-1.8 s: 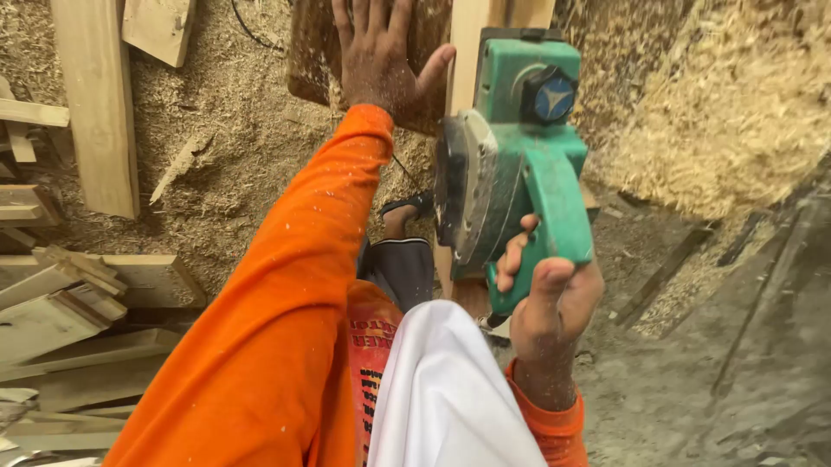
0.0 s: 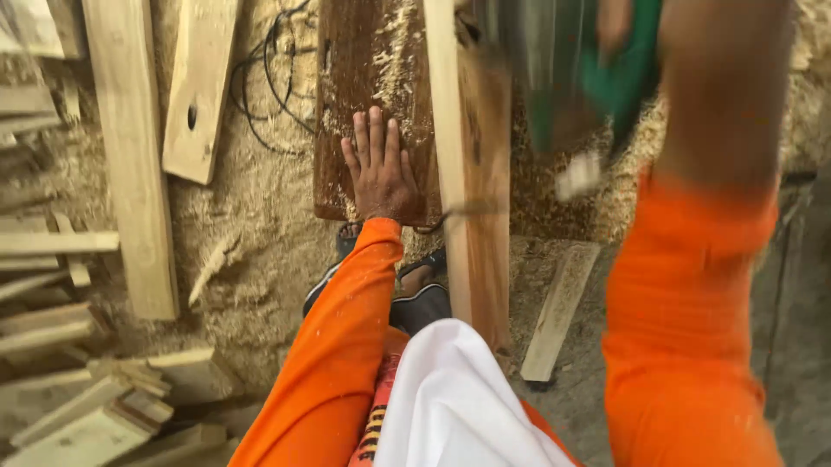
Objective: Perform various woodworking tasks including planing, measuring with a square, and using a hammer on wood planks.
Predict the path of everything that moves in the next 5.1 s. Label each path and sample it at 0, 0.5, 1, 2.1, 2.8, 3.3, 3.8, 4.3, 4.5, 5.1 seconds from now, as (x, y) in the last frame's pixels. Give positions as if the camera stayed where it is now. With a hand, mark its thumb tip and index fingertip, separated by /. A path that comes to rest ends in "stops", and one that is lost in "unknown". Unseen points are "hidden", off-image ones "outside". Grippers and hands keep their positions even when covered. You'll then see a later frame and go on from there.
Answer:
green electric hand planer: hidden (600, 433) (711, 405) (655, 295) (650, 274) stops
thick pale wooden plank with knots: (470, 156) (470, 156) (408, 187) (362, 209) (386, 100) outside outside outside outside outside
left hand: (402, 154)/(390, 122) (343, 129)/(328, 99) (409, 263)/(335, 247) (407, 295)/(340, 286) (432, 259)/(355, 198) outside outside outside outside outside

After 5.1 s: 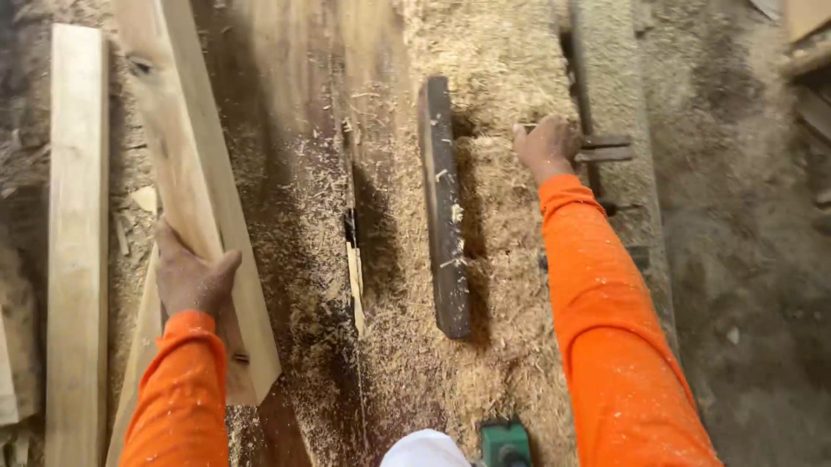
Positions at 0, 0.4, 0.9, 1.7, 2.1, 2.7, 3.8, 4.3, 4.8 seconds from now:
thick pale wooden plank with knots: (192, 175) (178, 177) (195, 174) (195, 194) (197, 212) (176, 216) (194, 210) (194, 246) (207, 274)
dark bar-shaped saw fence: (444, 208) (444, 208) (444, 208) (444, 208) (444, 208) (444, 208) (444, 208) (444, 208) (451, 265)
black metal clamp screw handle: (585, 270) (577, 267) (567, 265) stops
black metal clamp screw handle: (552, 134) (534, 112) (542, 131) (545, 148) (548, 130) (533, 152) (524, 153) (528, 145) hidden
left hand: (230, 254)/(159, 216) (226, 251)/(163, 217) (228, 252)/(171, 221) (223, 259)/(162, 226) (222, 259)/(164, 231) (217, 272)/(148, 237) (229, 268)/(164, 238) (214, 273)/(152, 238) (211, 282)/(167, 254)
right hand: (516, 125)/(543, 130) (518, 112)/(526, 124) (537, 115)/(554, 125) (508, 142)/(531, 146) (533, 122)/(550, 122) (521, 138)/(521, 151) (540, 158)/(546, 165) (548, 126)/(537, 126) (391, 216)/(396, 209)

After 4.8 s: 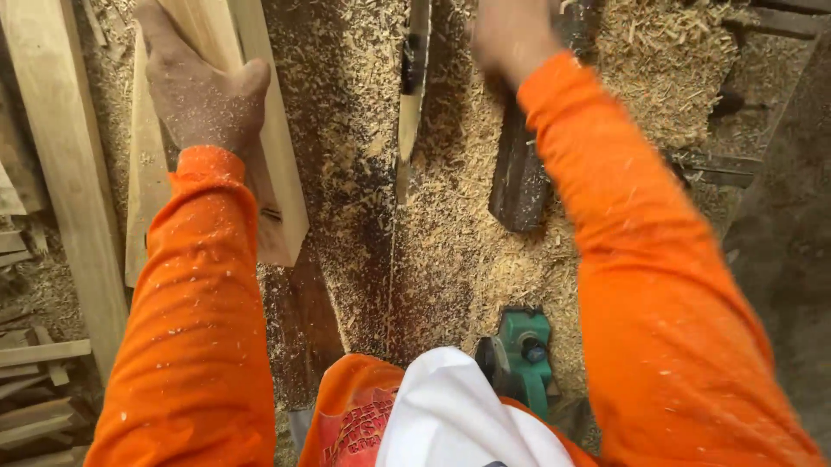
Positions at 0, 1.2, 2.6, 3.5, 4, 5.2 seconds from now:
thick pale wooden plank with knots: (234, 58) (249, 82) (214, 53) (226, 46) (253, 30) (275, 21)
dark bar-shaped saw fence: (535, 117) (535, 126) (531, 92) (499, 93) (484, 97) (531, 113)
left hand: (240, 73)/(172, 9) (253, 69)/(170, 16) (229, 85)/(122, 5) (247, 72)/outside (267, 45)/outside (341, 138)/(193, 46)
right hand: (484, 26)/(491, 16) (501, 142)/(587, 80) unknown

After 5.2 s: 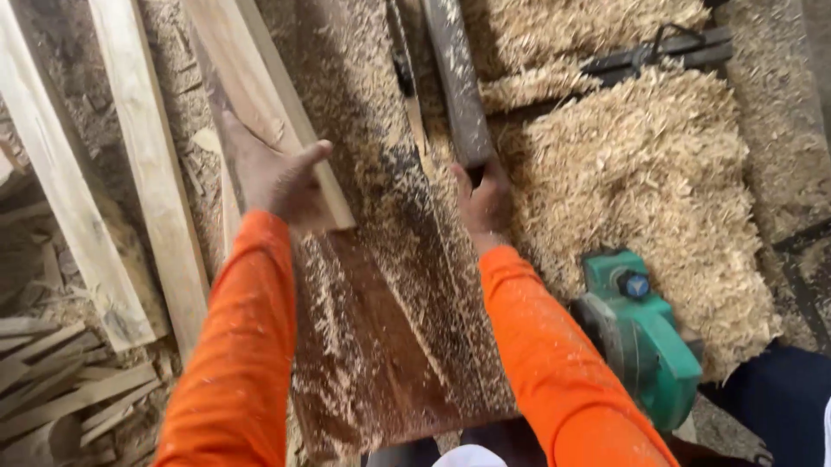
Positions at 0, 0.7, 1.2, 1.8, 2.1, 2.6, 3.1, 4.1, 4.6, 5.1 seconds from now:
thick pale wooden plank with knots: (253, 78) (271, 220) (296, 253) (309, 257) (305, 248) (265, 215) (264, 206) (282, 199) (283, 205) (321, 248)
dark bar-shaped saw fence: (457, 71) (466, 110) (480, 132) (480, 135) (463, 124) (454, 54) (429, 47) (426, 41) (414, 14) (414, 14)
left hand: (321, 145)/(218, 114) (365, 291)/(302, 256) (380, 294)/(318, 258) (377, 290)/(315, 254) (369, 294)/(310, 262) (368, 322)/(308, 286) (364, 311)/(310, 279) (370, 313)/(307, 283) (369, 308)/(305, 275) (361, 324)/(305, 291)
right hand: (451, 165)/(478, 150) (460, 192)/(480, 175) (461, 181)/(482, 170) (458, 189)/(475, 171) (455, 192)/(477, 158) (460, 186)/(483, 165) (451, 180)/(472, 160) (451, 189)/(474, 158) unknown

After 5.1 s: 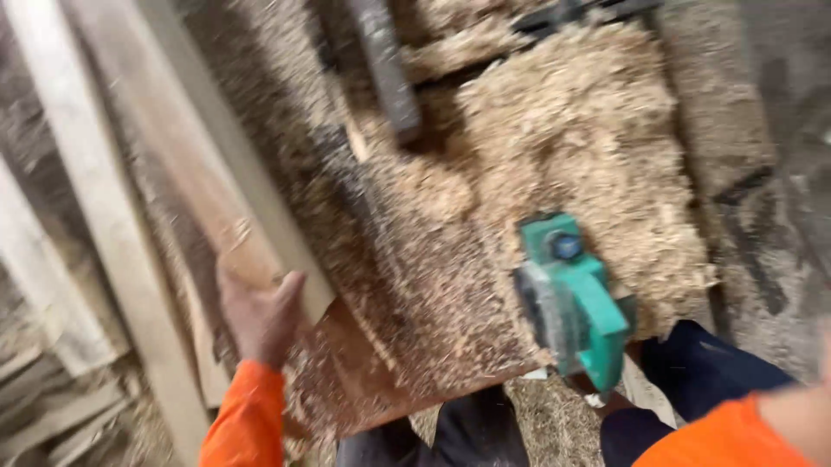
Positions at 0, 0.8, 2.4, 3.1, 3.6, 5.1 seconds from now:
thick pale wooden plank with knots: (195, 149) (202, 45) (17, 89) (96, 108) (80, 77) (134, 145)
dark bar-shaped saw fence: (384, 65) (384, 65) (384, 65) outside (369, 3) (400, 63)
metal try square with black handle: (740, 221) (739, 182) (390, 319) (117, 203) (73, 135) (295, 162)
left hand: (297, 272)/(236, 242) (291, 254)/(194, 233) (371, 311)/(355, 310) (177, 239)/(140, 259) (135, 181)/(98, 213) (298, 164)/(290, 165)
right hand: (808, 146)/(814, 138) (717, 224)/(734, 214) (413, 303)/(420, 272) (388, 133)/(412, 107) (393, 125)/(406, 112) (398, 123)/(417, 116)

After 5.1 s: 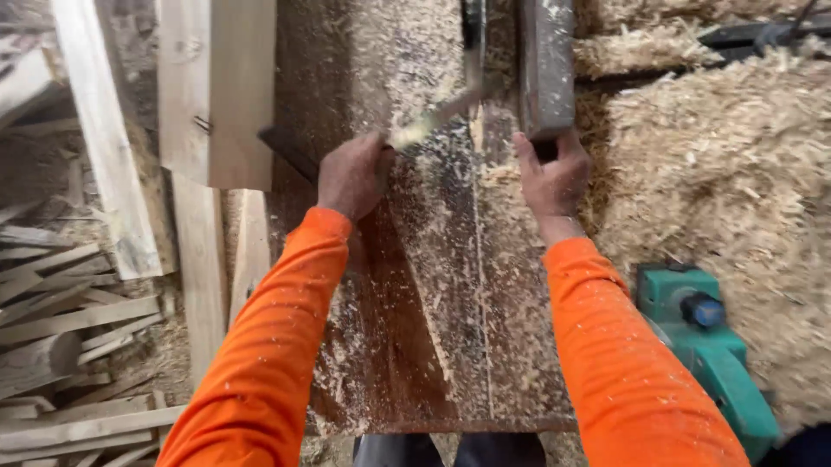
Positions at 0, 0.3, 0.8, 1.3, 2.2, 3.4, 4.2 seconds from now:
dark bar-shaped saw fence: (548, 62) (553, 55) (569, 86) (561, 99) (557, 71) (540, 87) (533, 79)
metal try square with black handle: (383, 143) (376, 121) (374, 106) (368, 107) (373, 96) (384, 102) (389, 104)
left hand: (388, 148)/(379, 147) (395, 128)/(384, 116) (387, 108)/(387, 105) (395, 106)/(384, 108) (424, 93)/(402, 97) (419, 103)/(402, 104) (418, 103)/(403, 105)
right hand: (517, 132)/(541, 128) (513, 132)/(536, 128) (523, 136)/(542, 135) (516, 136)/(534, 132) (513, 134)/(534, 130) (510, 139)/(529, 139) (513, 143)/(531, 146)

